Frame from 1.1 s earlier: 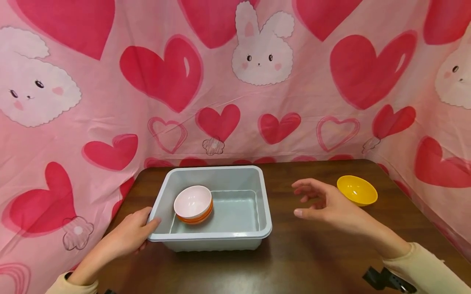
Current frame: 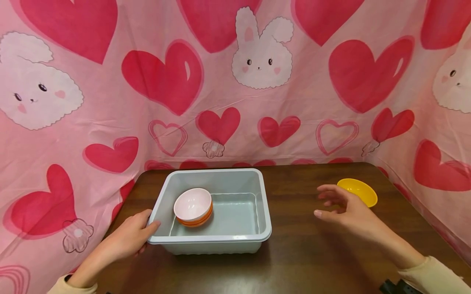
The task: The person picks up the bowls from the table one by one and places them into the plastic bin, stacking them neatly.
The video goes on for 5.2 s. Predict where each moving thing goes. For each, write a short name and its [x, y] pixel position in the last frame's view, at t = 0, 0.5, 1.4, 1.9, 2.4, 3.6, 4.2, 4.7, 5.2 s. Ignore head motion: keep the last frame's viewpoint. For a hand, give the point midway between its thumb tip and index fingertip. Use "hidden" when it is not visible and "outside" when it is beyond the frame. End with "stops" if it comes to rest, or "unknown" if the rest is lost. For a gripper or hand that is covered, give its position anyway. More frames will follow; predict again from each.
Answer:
yellow bowl: [358, 193] [358, 193] [356, 194] [356, 193] [355, 193] [356, 195] [355, 196] [351, 198] [350, 199]
right hand: [319, 202] [336, 198] [361, 191] [360, 191] [361, 192] [363, 192] [362, 194] stops

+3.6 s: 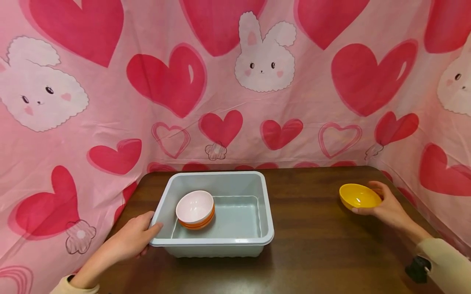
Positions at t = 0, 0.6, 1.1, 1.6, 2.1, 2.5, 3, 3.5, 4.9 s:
yellow bowl: [360, 198] [358, 200] [354, 201] [353, 202] [347, 201] [335, 197] [316, 191] [300, 186] [239, 180]
right hand: [367, 196] [365, 198] [363, 199] [362, 199] [355, 198] [343, 194] [323, 187] [305, 183] [242, 177]

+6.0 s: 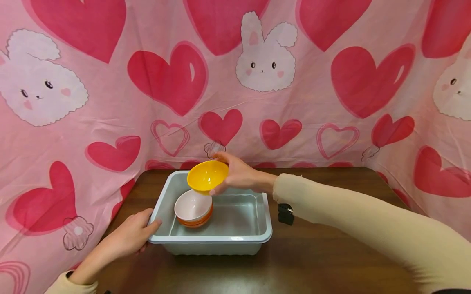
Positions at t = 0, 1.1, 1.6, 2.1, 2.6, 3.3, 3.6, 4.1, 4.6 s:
yellow bowl: [208, 177] [192, 191] [191, 194] [189, 198] [190, 200] [190, 203] [190, 203] [190, 203] hidden
right hand: [209, 175] [192, 190] [191, 194] [189, 198] [190, 200] [191, 203] stops

